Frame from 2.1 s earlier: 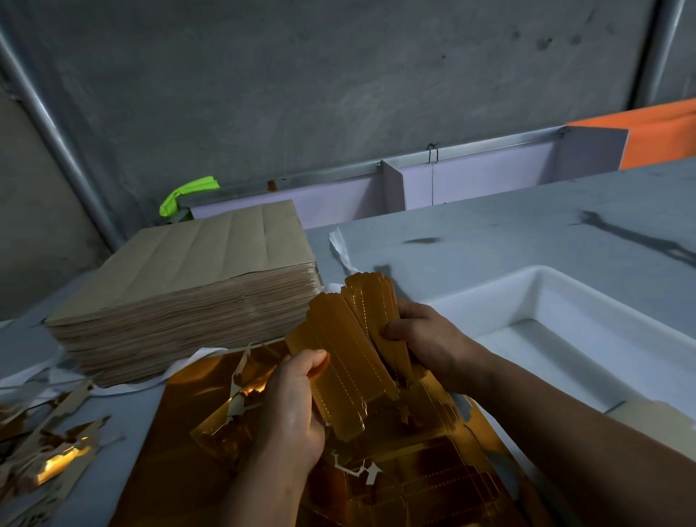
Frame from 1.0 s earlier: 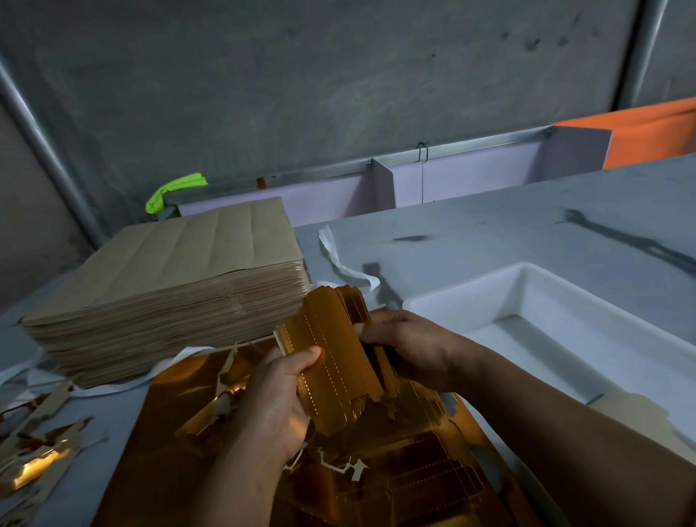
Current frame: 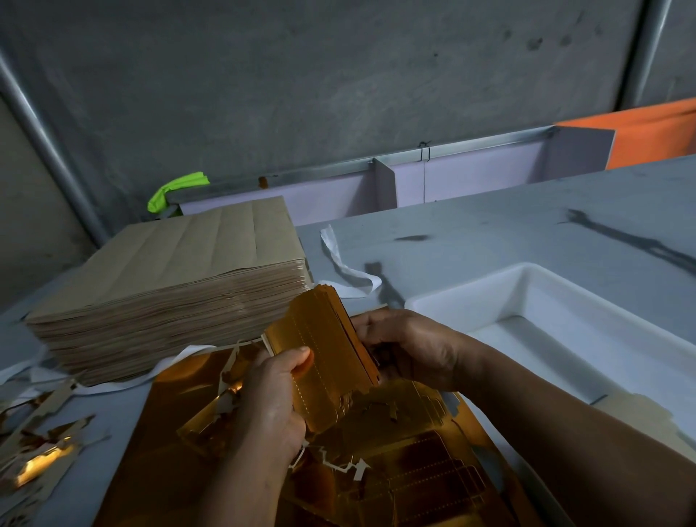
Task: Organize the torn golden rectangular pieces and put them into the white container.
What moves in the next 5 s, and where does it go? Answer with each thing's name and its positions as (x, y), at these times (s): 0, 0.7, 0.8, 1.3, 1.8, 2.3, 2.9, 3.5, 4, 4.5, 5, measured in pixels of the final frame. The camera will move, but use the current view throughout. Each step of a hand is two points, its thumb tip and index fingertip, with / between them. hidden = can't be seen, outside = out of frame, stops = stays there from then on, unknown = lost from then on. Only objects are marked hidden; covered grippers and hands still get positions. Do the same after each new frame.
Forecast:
stack of golden rectangular die-cut pieces: (324, 354) (328, 357) (328, 359) (328, 362) (331, 374) (332, 370) (337, 371) (340, 371) (349, 368) (348, 358) (340, 349)
left hand: (310, 348)/(301, 341) (318, 351)/(325, 351) (318, 352)/(325, 352) (321, 357)/(333, 352) (321, 370)/(344, 360) (315, 373)/(342, 362) (317, 371)/(342, 358) (327, 373)/(351, 359) (336, 367)/(319, 345) (339, 371)/(323, 338) (339, 369)/(322, 348)
right hand: (355, 334)/(339, 345) (347, 326)/(345, 351) (348, 332)/(345, 351) (344, 346)/(338, 353) (346, 363)/(337, 364) (354, 366)/(336, 363) (357, 363)/(345, 367) (355, 363)/(345, 366) (357, 365)/(345, 339) (363, 371)/(349, 361) (357, 358)/(347, 351)

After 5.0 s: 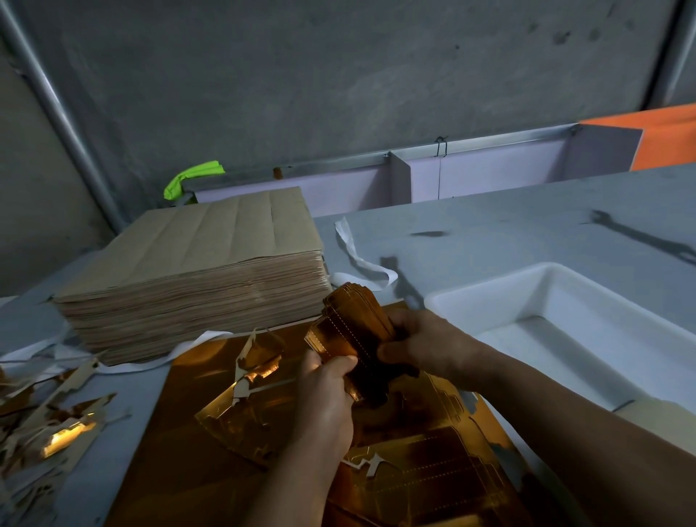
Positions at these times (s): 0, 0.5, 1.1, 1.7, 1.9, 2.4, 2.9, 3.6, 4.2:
stack of golden rectangular die-cut pieces: (359, 341) (365, 372) (368, 345) (367, 341) (369, 341) (366, 341) (373, 315) (346, 325) (344, 327)
left hand: (357, 360)/(340, 339) (330, 370)/(312, 342) (360, 352)/(343, 333) (370, 347)/(355, 319) (372, 351)/(353, 317) (366, 352)/(348, 324) (340, 339)/(350, 329) (349, 336)/(337, 331) (346, 332)/(342, 333)
right hand: (376, 351)/(367, 343) (390, 362)/(365, 352) (382, 341)/(370, 327) (358, 333)/(365, 308) (357, 330)/(362, 308) (382, 329)/(372, 320) (394, 307)/(387, 304) (387, 314)/(383, 278) (383, 314)/(376, 274)

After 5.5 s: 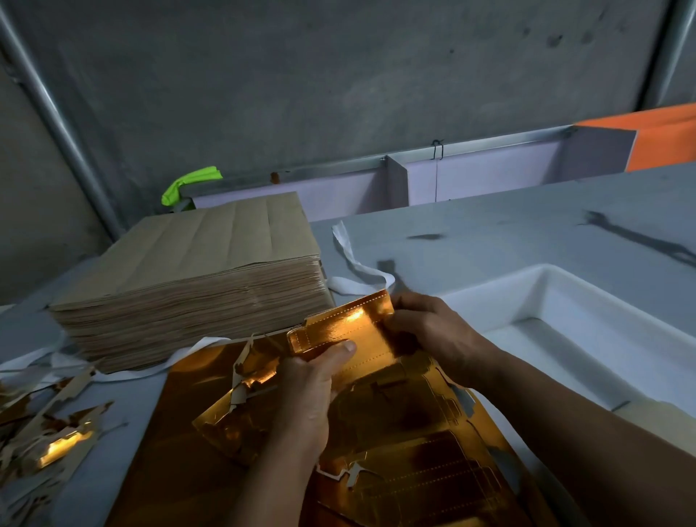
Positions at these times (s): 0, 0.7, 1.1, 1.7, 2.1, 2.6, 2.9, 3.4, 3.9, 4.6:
stack of golden rectangular die-cut pieces: (350, 339) (354, 324) (352, 328) (355, 326) (355, 327) (368, 351) (352, 337) (370, 333) (378, 336) (366, 332)
left hand: (354, 345)/(328, 340) (364, 342)/(355, 343) (355, 347)/(353, 358) (375, 346)/(371, 354) (372, 343)/(367, 347) (367, 364)/(367, 374) (354, 351)/(356, 345) (371, 338)/(366, 322) (344, 312)/(341, 289) (332, 315)/(333, 287)
right hand: (382, 316)/(372, 313) (380, 320)/(376, 310) (354, 361)/(371, 270) (363, 366)/(363, 278) (361, 368)/(365, 277) (382, 329)/(376, 268) (387, 310)/(378, 271) (389, 328)/(387, 330) (396, 322)/(381, 328) (388, 318)/(377, 325)

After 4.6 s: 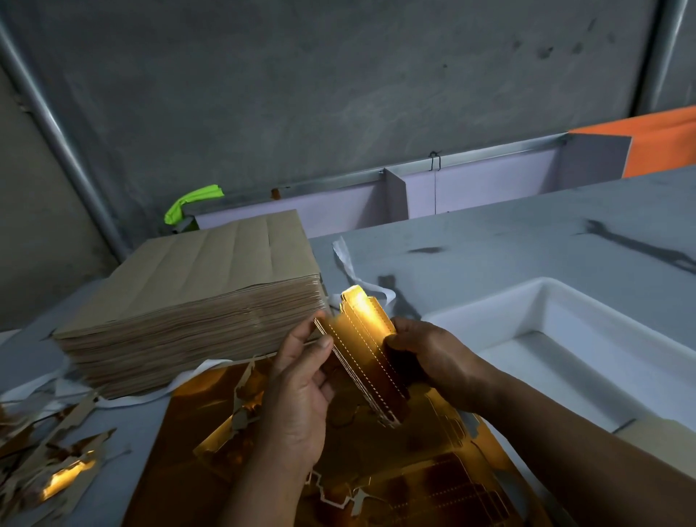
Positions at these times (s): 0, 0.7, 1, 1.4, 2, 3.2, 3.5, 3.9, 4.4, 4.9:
stack of golden rectangular die-cut pieces: (365, 354) (369, 371) (374, 375) (376, 377) (351, 368) (356, 380) (364, 369) (340, 360) (345, 375) (367, 394)
left hand: (331, 340)/(331, 311) (357, 379)/(358, 387) (367, 383)/(367, 390) (370, 385)/(370, 390) (351, 379)/(350, 373) (317, 368)/(338, 370) (327, 347)/(346, 361) (343, 365)/(336, 361) (324, 369)/(322, 356) (360, 407)/(370, 374)
right hand: (387, 339)/(377, 346) (384, 326)/(370, 331) (382, 305)/(369, 334) (381, 312)/(373, 336) (367, 369)/(362, 357) (369, 371)/(374, 372) (374, 360)/(363, 344) (363, 360)/(365, 357) (389, 356)/(375, 352) (371, 331)/(372, 325)

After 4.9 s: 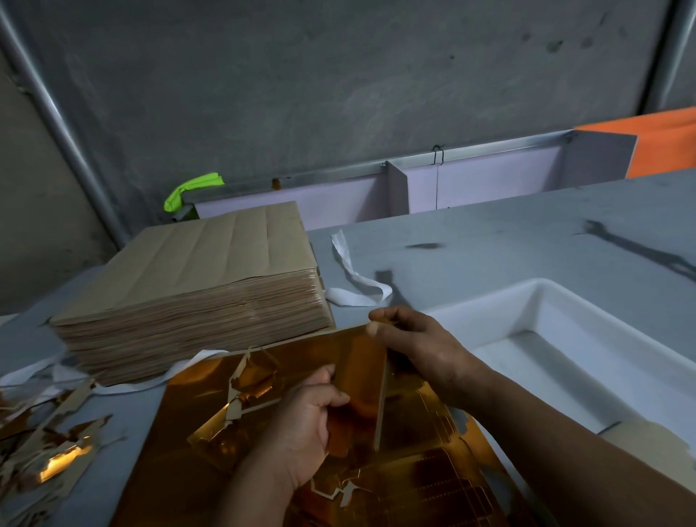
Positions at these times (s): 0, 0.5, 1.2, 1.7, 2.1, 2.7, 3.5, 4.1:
stack of golden rectangular die-cut pieces: (359, 389) (365, 378) (357, 372) (359, 356) (359, 346) (347, 352) (349, 360) (346, 361)
left hand: (351, 402)/(363, 370) (353, 398)/(376, 372) (347, 386)/(345, 352) (343, 371)/(328, 355) (354, 367)/(355, 367) (346, 362)/(353, 368) (348, 367)/(358, 370) (346, 369)/(356, 369)
right hand: (364, 328)/(365, 321) (357, 343)/(353, 312) (364, 346)/(356, 335) (373, 336)/(370, 322) (379, 329)/(372, 322) (367, 328)/(358, 302) (373, 323)/(359, 305) (372, 317)/(357, 312)

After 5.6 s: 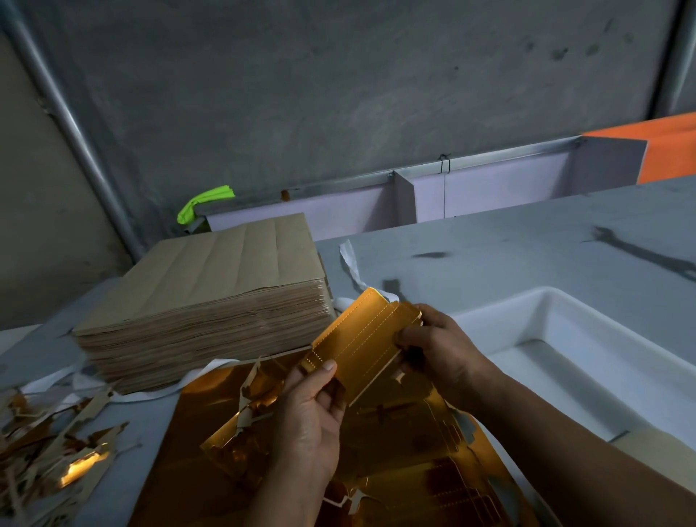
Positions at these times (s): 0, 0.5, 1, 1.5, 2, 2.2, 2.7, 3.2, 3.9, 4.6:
stack of golden rectangular die-cut pieces: (361, 343) (371, 338) (370, 367) (368, 387) (363, 381) (362, 382) (367, 394) (370, 389) (354, 352) (354, 342)
left hand: (337, 368)/(324, 350) (342, 373)/(318, 335) (333, 391)/(324, 368) (349, 403)/(352, 377) (342, 393)/(352, 381) (341, 378)/(350, 374) (356, 387)/(370, 375) (360, 385)/(370, 375) (313, 333)/(326, 355) (348, 366)/(337, 335)
right hand: (394, 337)/(389, 324) (406, 333)/(407, 324) (390, 350)/(382, 328) (375, 367)/(367, 339) (374, 372)/(370, 367) (370, 368)/(366, 349) (384, 327)/(362, 342) (381, 324)/(371, 344) (372, 350)/(355, 349) (406, 323)/(396, 284)

